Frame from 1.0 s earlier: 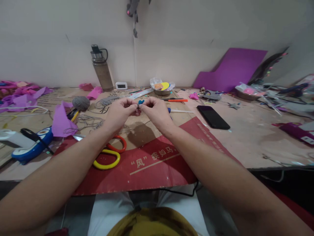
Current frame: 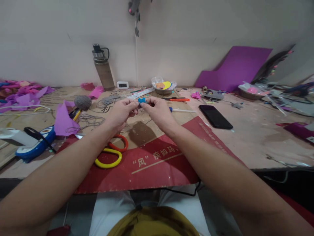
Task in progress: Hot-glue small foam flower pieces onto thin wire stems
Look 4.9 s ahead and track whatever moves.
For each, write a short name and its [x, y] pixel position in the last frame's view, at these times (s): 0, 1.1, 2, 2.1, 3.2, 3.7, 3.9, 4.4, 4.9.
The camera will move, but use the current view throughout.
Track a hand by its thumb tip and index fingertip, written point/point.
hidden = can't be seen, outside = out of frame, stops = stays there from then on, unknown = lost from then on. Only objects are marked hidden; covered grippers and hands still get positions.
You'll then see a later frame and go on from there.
small blue foam flower with thin grey strand: [142, 101] [137, 100] [142, 100] [141, 103] [136, 101] [138, 101] [140, 104] [139, 113] [135, 108]
left hand: [140, 103]/[138, 107] [138, 104]/[135, 107] [140, 105]/[140, 108] [139, 105]/[139, 107] [138, 106]/[136, 108] [142, 106]/[138, 108] [142, 107]/[140, 107] [138, 114]/[138, 115] [136, 106]/[134, 108]
right hand: [141, 103]/[144, 107] [141, 104]/[144, 106] [143, 104]/[146, 107] [143, 106]/[147, 109] [140, 103]/[144, 108] [142, 103]/[144, 106] [143, 106]/[145, 108] [143, 113]/[143, 114] [141, 105]/[144, 108]

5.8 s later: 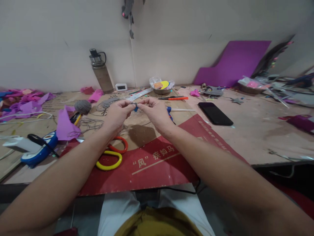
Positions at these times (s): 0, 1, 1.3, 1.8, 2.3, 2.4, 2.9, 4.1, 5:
small blue foam flower with thin grey strand: [136, 108] [138, 111] [137, 111] [135, 107] [135, 107] [135, 107] [138, 106] [133, 103] [129, 99]
blue hot glue gun: [169, 110] [169, 110] [169, 110] [169, 110] [169, 110] [169, 110] [169, 110] hidden [164, 86]
left hand: [137, 105]/[134, 108] [139, 109]/[137, 110] [137, 107]/[135, 110] [134, 104]/[133, 105] [134, 104]/[133, 106] [135, 104]/[134, 106] [141, 107]/[139, 106] [135, 102]/[133, 102] [130, 99]/[128, 100]

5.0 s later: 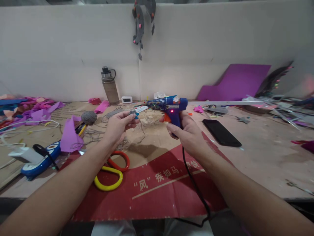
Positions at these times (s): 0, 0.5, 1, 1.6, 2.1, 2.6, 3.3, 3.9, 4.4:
small blue foam flower with thin grey strand: [135, 115] [137, 117] [137, 117] [138, 117] [137, 116] [137, 116] [136, 117] [139, 119] [140, 118]
blue hot glue gun: [171, 108] [164, 115] [163, 117] [163, 117] [165, 115] [169, 116] [173, 126] stops
left hand: [136, 115]/[134, 115] [138, 116]/[135, 115] [139, 116]/[136, 116] [139, 116]/[136, 116] [139, 116]/[135, 116] [138, 116]/[135, 116] [137, 117]/[136, 117] [140, 119]/[139, 119] [141, 119]/[141, 118]
right hand: [168, 122]/[168, 115] [164, 127]/[160, 119] [163, 129]/[159, 119] [163, 129]/[159, 118] [163, 128]/[160, 122] [166, 126]/[167, 122] [134, 127]/[142, 116] [144, 116]/[145, 120] [144, 115]/[146, 120]

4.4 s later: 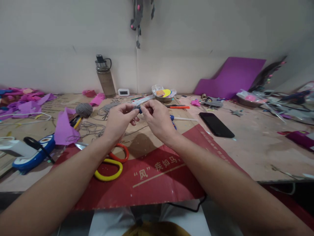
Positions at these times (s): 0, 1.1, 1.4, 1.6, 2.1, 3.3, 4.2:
small blue foam flower with thin grey strand: [139, 109] [140, 110] [140, 111] [139, 111] [139, 112] [143, 117] [138, 116]
left hand: [140, 110]/[139, 109] [142, 112]/[140, 110] [141, 110]/[140, 111] [140, 110]/[139, 111] [141, 111]/[140, 111] [145, 118]/[145, 115] [137, 115]/[136, 116]
right hand: [143, 106]/[145, 112] [143, 109]/[144, 114] [143, 110]/[144, 115] [142, 111]/[144, 115] [142, 109]/[143, 112] [146, 115]/[146, 117] [141, 116]/[140, 114]

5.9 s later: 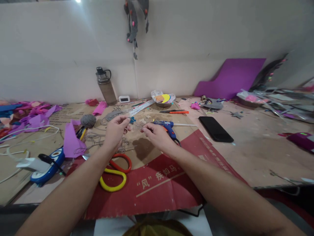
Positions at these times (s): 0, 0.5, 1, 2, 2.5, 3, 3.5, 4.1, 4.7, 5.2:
small blue foam flower with thin grey strand: [132, 120] [100, 108] [109, 107] [125, 117] [128, 118] stops
blue hot glue gun: [167, 126] [167, 126] [167, 126] [154, 114] [151, 119] [151, 120] [151, 120] [151, 119] [157, 115] [152, 119]
left hand: [132, 119]/[130, 120] [100, 106]/[98, 107] [107, 107]/[106, 107] [124, 115]/[124, 117] [127, 116]/[127, 117] stops
right hand: [143, 129]/[142, 134] [148, 114]/[147, 119] [152, 139]/[155, 144] [150, 124]/[151, 117] [150, 130]/[148, 125] [150, 131]/[147, 126] [149, 132]/[148, 126] [150, 131]/[148, 127] [154, 124]/[155, 122] [149, 130]/[148, 126]

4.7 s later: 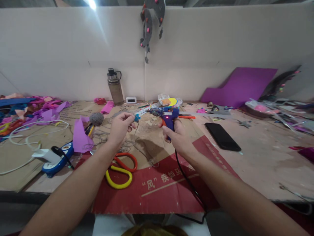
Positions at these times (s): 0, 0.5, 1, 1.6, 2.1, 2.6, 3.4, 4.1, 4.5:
small blue foam flower with thin grey strand: [137, 117] [138, 118] [138, 118] [138, 118] [140, 119] [140, 119] [144, 122] [145, 123] [146, 123]
blue hot glue gun: [167, 117] [163, 120] [162, 121] [166, 119] [170, 122] [176, 127] stops
left hand: [136, 116]/[134, 117] [137, 116]/[135, 118] [137, 117]/[135, 119] [137, 117]/[135, 119] [138, 119]/[138, 120] [139, 117]/[138, 118] [143, 120]/[142, 121] [145, 121]/[143, 122] [145, 123]/[146, 123]
right hand: [163, 126]/[164, 124] [158, 131]/[157, 127] [159, 132]/[158, 126] [162, 127]/[163, 124] [155, 122]/[159, 116] [146, 121]/[146, 120] stops

